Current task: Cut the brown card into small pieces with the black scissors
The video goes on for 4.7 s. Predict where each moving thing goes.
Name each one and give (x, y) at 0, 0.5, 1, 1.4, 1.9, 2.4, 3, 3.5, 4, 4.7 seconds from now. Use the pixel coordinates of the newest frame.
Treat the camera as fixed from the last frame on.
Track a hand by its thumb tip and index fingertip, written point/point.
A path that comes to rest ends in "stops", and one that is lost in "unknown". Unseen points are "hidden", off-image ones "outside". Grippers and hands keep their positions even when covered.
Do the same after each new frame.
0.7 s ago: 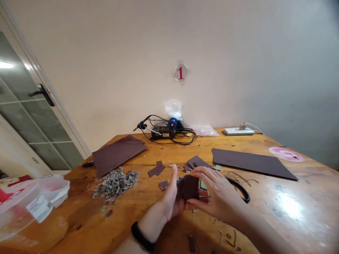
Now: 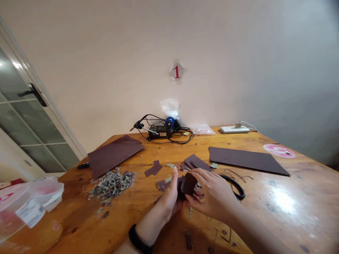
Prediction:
stack of small brown cards: (187, 185) (184, 181) (184, 184) (184, 186) (184, 191) (186, 192) (184, 195) (186, 185) (186, 185) (184, 187)
left hand: (176, 168)/(198, 184) (171, 167)/(190, 172) (175, 173)/(188, 171) (177, 171)/(198, 171) (177, 171)/(195, 182) (179, 172)/(195, 185) (179, 172)/(198, 182) (175, 170)/(192, 176) stops
right hand: (190, 194)/(187, 177) (191, 183)/(192, 173) (184, 193)/(185, 180) (185, 194)/(186, 187) (189, 184)/(188, 182) (188, 202)/(181, 182) (184, 214)/(178, 181) (189, 192)/(187, 178) (188, 191)/(187, 177) (185, 195)/(185, 180)

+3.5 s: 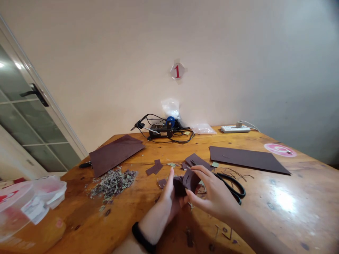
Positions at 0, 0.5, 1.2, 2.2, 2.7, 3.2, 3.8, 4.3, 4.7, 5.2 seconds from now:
stack of small brown cards: (186, 183) (187, 183) (185, 185) (184, 186) (186, 192) (186, 188) (186, 190) (187, 181) (181, 185) (181, 186)
left hand: (175, 168)/(193, 174) (175, 168)/(189, 174) (178, 170)/(191, 173) (177, 170)/(191, 174) (182, 172)/(200, 179) (179, 169)/(196, 180) (181, 169)/(201, 183) (176, 168)/(196, 173) (174, 168)/(190, 174) (175, 168)/(189, 176)
right hand: (189, 190)/(187, 177) (189, 189)/(188, 175) (186, 193)/(185, 178) (188, 182)/(187, 176) (187, 210)/(180, 179) (187, 200)/(183, 178) (191, 203)/(181, 180) (188, 190)/(187, 176) (198, 173)/(199, 160) (202, 170)/(197, 165)

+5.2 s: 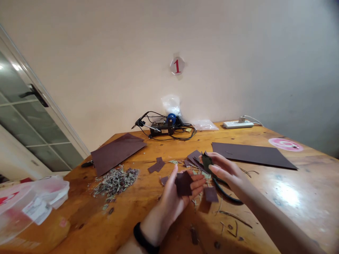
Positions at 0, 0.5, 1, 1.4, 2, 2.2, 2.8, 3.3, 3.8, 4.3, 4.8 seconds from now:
stack of small brown cards: (184, 183) (191, 188) (191, 188) (190, 182) (189, 185) (190, 193) (194, 186) (198, 169) (194, 177) (195, 181) (195, 180)
left hand: (178, 166)/(192, 173) (184, 171)/(197, 177) (184, 170)/(200, 178) (182, 166)/(201, 171) (192, 184)/(200, 184) (194, 189)/(201, 188) (192, 176)/(204, 184) (198, 181)/(187, 158) (201, 190)/(194, 162) (200, 193)/(198, 164) (205, 200)/(197, 162)
right hand: (206, 166)/(200, 162) (196, 201)/(187, 177) (195, 202)/(186, 176) (192, 194)/(188, 176) (194, 201)/(184, 169) (194, 202)/(182, 182) (193, 195)/(188, 181) (195, 169)/(189, 172) (194, 169)/(187, 176) (197, 169)/(187, 171) (198, 169)/(185, 176)

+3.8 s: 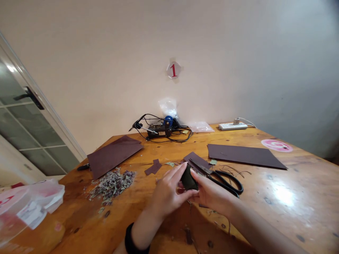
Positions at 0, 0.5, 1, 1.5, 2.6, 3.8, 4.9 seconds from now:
stack of small brown cards: (189, 179) (190, 182) (190, 182) (190, 188) (187, 187) (186, 181) (179, 183)
single brown card rectangle: (203, 205) (203, 205) (203, 205) (203, 205) (203, 205) (203, 205) (203, 193)
left hand: (195, 191)/(189, 164) (194, 194)/(192, 166) (198, 201)/(191, 164) (199, 208)/(194, 168) (197, 204)/(189, 163) (183, 175)/(181, 174) (181, 169)/(185, 182)
right hand: (188, 171)/(182, 178) (191, 171)/(182, 173) (192, 171)/(180, 178) (190, 177)/(181, 182) (187, 180)/(182, 181) (193, 175)/(193, 178) (205, 191)/(206, 187)

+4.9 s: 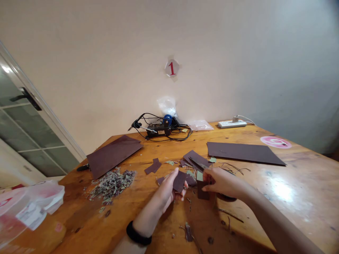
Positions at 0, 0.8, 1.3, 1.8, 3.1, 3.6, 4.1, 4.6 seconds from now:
stack of small brown cards: (179, 181) (185, 184) (176, 177) (184, 175) (183, 175) (185, 175) (186, 172) (186, 172)
narrow brown card strip: (152, 168) (152, 168) (152, 168) (152, 168) (152, 168) (152, 168) (156, 168) (167, 165)
left hand: (180, 167)/(185, 180) (180, 166)/(191, 183) (178, 167)/(179, 170) (161, 161)/(160, 160) (186, 176)/(181, 173) (179, 174)/(180, 171) (156, 171)/(151, 171) (166, 167)/(162, 165)
right hand: (205, 188)/(206, 185) (187, 183)/(192, 182) (187, 173)/(187, 176) (190, 169)/(191, 174) (190, 170)/(188, 172) (190, 168)/(190, 173) (193, 166)/(193, 171) (193, 165)/(192, 170)

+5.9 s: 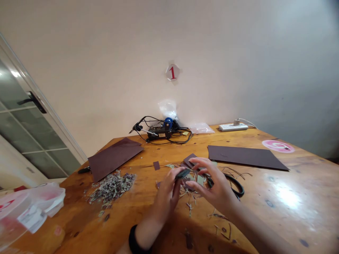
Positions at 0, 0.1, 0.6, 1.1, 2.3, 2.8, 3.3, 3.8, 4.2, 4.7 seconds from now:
stack of small brown cards: (182, 175) (185, 177) (192, 173) (196, 183) (191, 185) (191, 187) (187, 184) (189, 171) (185, 175) (184, 171)
left hand: (180, 180)/(186, 169) (180, 183)/(186, 169) (187, 187)/(189, 166) (196, 200)/(195, 187) (194, 196)/(194, 180) (193, 196)/(192, 170) (193, 198)/(187, 169) (184, 172)/(187, 174) (187, 174)/(187, 176) (182, 168)/(184, 173)
right hand: (190, 180)/(190, 162) (185, 186)/(185, 162) (193, 174)/(186, 166) (199, 175)/(187, 177) (191, 182)/(182, 171) (188, 185)/(178, 182) (190, 177)/(183, 184) (189, 169)/(190, 171) (188, 173)/(187, 170) (188, 170)/(192, 179)

